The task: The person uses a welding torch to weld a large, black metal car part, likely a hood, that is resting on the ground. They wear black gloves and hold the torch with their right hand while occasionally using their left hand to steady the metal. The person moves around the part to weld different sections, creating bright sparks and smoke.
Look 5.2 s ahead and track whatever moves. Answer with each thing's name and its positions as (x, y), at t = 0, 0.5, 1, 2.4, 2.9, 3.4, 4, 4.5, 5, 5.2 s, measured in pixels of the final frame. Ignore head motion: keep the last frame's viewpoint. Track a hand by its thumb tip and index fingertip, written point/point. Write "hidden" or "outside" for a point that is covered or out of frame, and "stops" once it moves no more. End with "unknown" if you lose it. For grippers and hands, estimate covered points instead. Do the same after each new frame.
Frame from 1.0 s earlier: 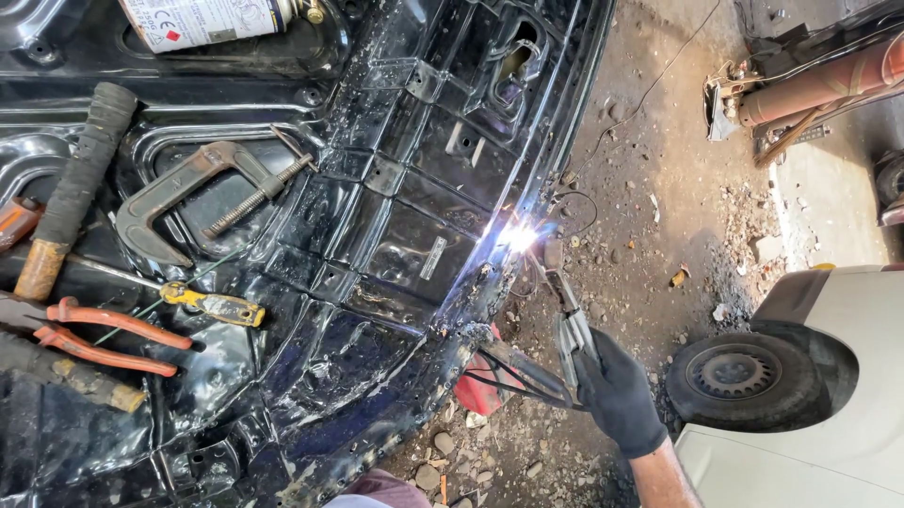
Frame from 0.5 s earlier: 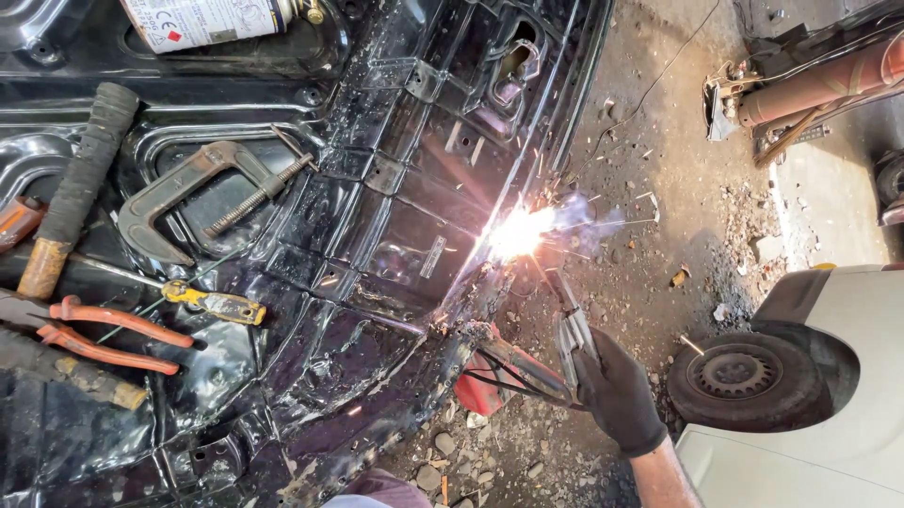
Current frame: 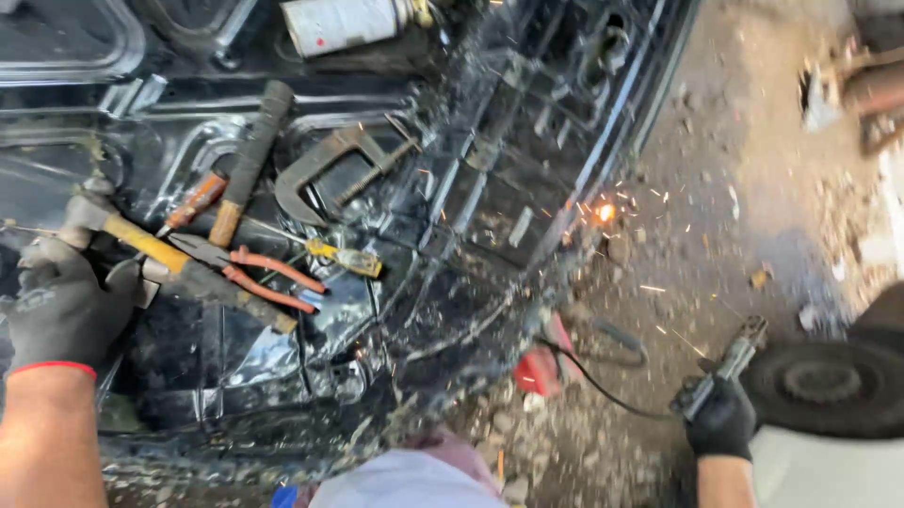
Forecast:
welding torch (electrode holder with black cable): (723, 367) (590, 488) outside outside outside outside outside outside outside (453, 507)
left hand: (137, 276)/(63, 250) (158, 273)/(70, 254) (143, 254)/(68, 224) (170, 308)/(105, 259) (143, 301)/(69, 260) (65, 297)/outside (96, 323)/(26, 278) (79, 336)/outside (66, 335)/outside (65, 333)/outside
right hand: (720, 375)/(700, 362) (589, 479)/(576, 480) (534, 506)/outside outside (399, 507)/outside outside outside (454, 502)/(438, 505) (464, 494)/(450, 496) (462, 495)/(449, 497)

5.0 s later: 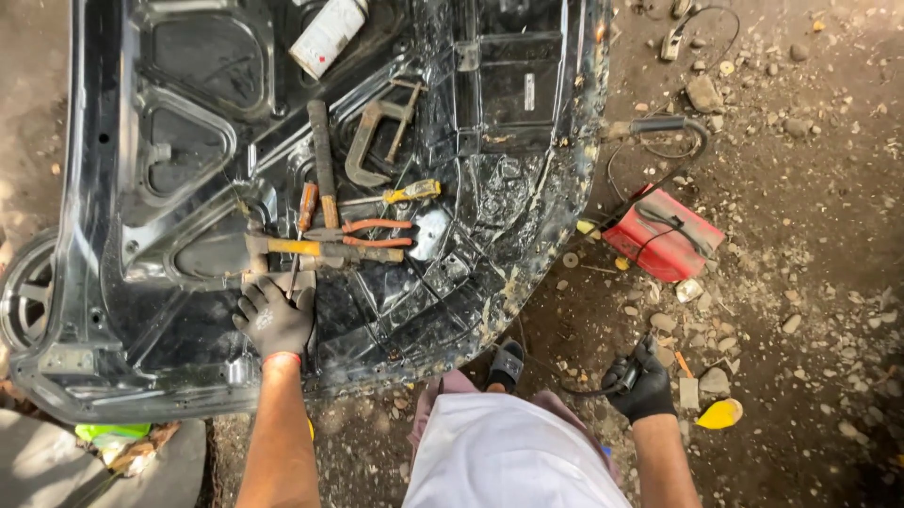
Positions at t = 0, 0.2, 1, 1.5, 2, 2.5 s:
welding torch (electrode holder with black cable): (633, 367) (635, 361) (634, 354) (628, 346) (620, 341) (617, 341)
right hand: (640, 347)/(628, 353) (639, 348)/(627, 353) (639, 339)/(628, 342) (631, 333)/(617, 338) (624, 326)/(612, 333) (622, 325)/(606, 329)

